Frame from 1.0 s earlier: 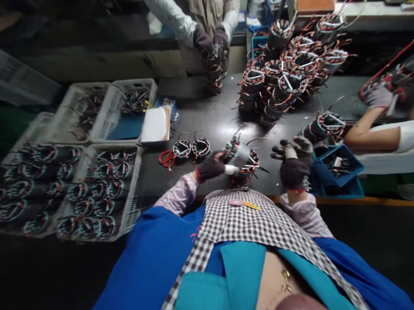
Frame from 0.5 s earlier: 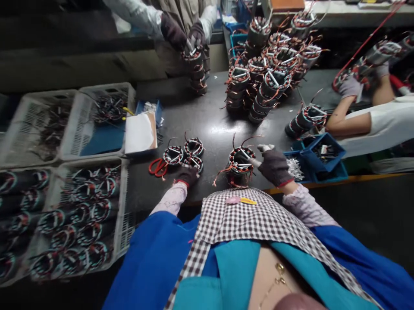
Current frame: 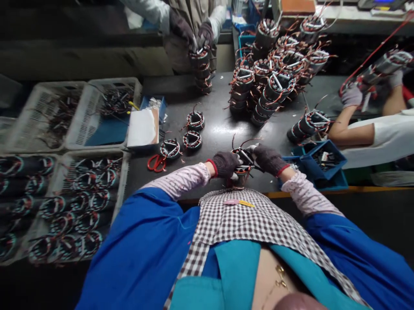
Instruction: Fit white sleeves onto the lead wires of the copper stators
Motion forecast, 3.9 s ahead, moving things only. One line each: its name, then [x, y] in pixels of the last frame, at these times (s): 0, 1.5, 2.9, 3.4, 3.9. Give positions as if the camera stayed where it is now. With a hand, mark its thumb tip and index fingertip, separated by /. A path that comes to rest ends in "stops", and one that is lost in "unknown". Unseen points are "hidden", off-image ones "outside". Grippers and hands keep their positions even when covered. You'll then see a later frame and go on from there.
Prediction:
left hand: [235, 176]/[239, 168] [227, 168]/[236, 170] [226, 170]/[228, 170] [230, 159]/[223, 163] unknown
right hand: [251, 155]/[247, 155] [238, 154]/[235, 155] [236, 156]/[232, 155] [234, 158]/[230, 154] [259, 150]/[261, 153]

